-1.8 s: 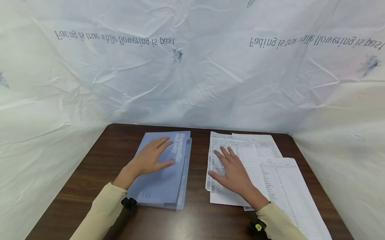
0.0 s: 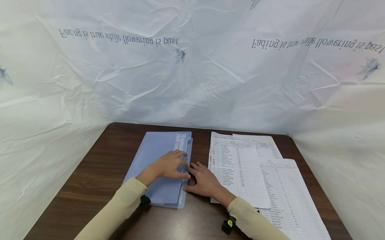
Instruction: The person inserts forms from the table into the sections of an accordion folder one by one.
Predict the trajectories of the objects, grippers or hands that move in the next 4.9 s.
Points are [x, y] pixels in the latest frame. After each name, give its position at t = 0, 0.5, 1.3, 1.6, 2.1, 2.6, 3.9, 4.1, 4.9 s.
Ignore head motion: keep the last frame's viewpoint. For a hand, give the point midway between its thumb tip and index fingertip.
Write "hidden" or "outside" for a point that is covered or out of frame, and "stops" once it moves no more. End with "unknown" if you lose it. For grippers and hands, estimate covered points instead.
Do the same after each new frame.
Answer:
translucent blue accordion folder: [161, 169] [160, 169] [161, 168] [161, 167] [160, 167] [159, 166] [157, 165] [157, 164] [156, 162]
left hand: [189, 174] [187, 168] [179, 160] [175, 156] [171, 155] [164, 153] [156, 148] [155, 147] [149, 143]

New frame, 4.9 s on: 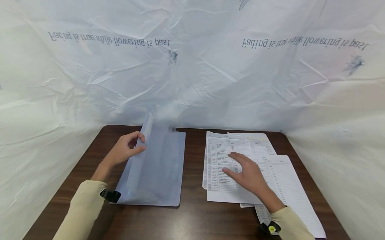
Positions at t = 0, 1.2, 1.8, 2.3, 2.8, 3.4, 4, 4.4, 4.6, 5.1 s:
printed paper form: [232, 169] [232, 169] [233, 169] [234, 167] [236, 161] [238, 156] [234, 144] [225, 136] [222, 135] [205, 130]
right hand: [228, 163] [259, 173] [261, 176] [262, 175] [263, 170] [265, 166] [263, 154] [256, 146] [252, 144] [235, 137]

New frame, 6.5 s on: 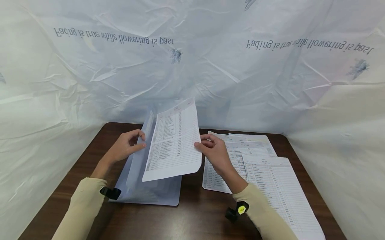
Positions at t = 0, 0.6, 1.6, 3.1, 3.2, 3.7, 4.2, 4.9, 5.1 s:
printed paper form: [174, 141] [169, 144] [164, 146] [158, 150] [158, 150] [156, 151] [154, 152] stops
right hand: [197, 142] [192, 145] [185, 145] [169, 150] [170, 150] [166, 151] [161, 153] [160, 154] [159, 156]

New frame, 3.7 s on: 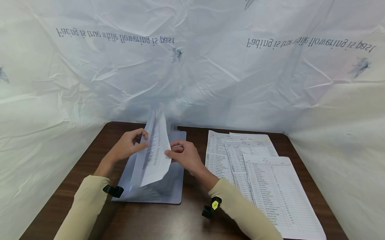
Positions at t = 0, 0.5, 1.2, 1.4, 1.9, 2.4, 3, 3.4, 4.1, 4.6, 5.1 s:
translucent blue accordion folder: [143, 163] [144, 163] [144, 163] [144, 163] [145, 164] [145, 164] [145, 163] [146, 164] [146, 164] [151, 162] [153, 162]
right hand: [166, 150] [161, 152] [161, 153] [159, 155] [160, 153] [161, 154] [163, 152] [160, 156] [156, 155] [173, 145] [211, 146]

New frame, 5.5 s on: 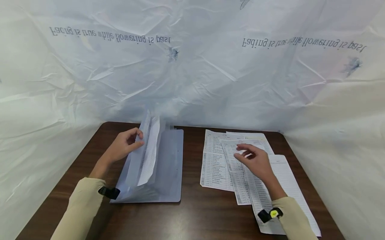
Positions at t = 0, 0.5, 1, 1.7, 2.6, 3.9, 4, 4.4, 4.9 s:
printed paper form: [277, 191] [277, 191] [277, 191] [277, 191] [277, 191] [267, 177] [265, 174] [252, 163] [236, 153]
right hand: [238, 151] [272, 165] [293, 179] [301, 190] [302, 191] [295, 180] [291, 178] [279, 169] [262, 159]

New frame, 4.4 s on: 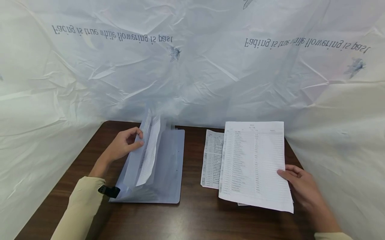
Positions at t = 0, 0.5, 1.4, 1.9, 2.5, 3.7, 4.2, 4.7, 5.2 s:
translucent blue accordion folder: [150, 161] [150, 161] [149, 161] [149, 161] [141, 163] stops
printed paper form: [254, 163] [238, 153] [200, 146] [191, 146] [181, 148] [169, 150] [167, 151] [164, 152] [161, 152]
right hand: [280, 170] [263, 159] [225, 151] [217, 149] [207, 150] [191, 150] [187, 151] [181, 151] [175, 152]

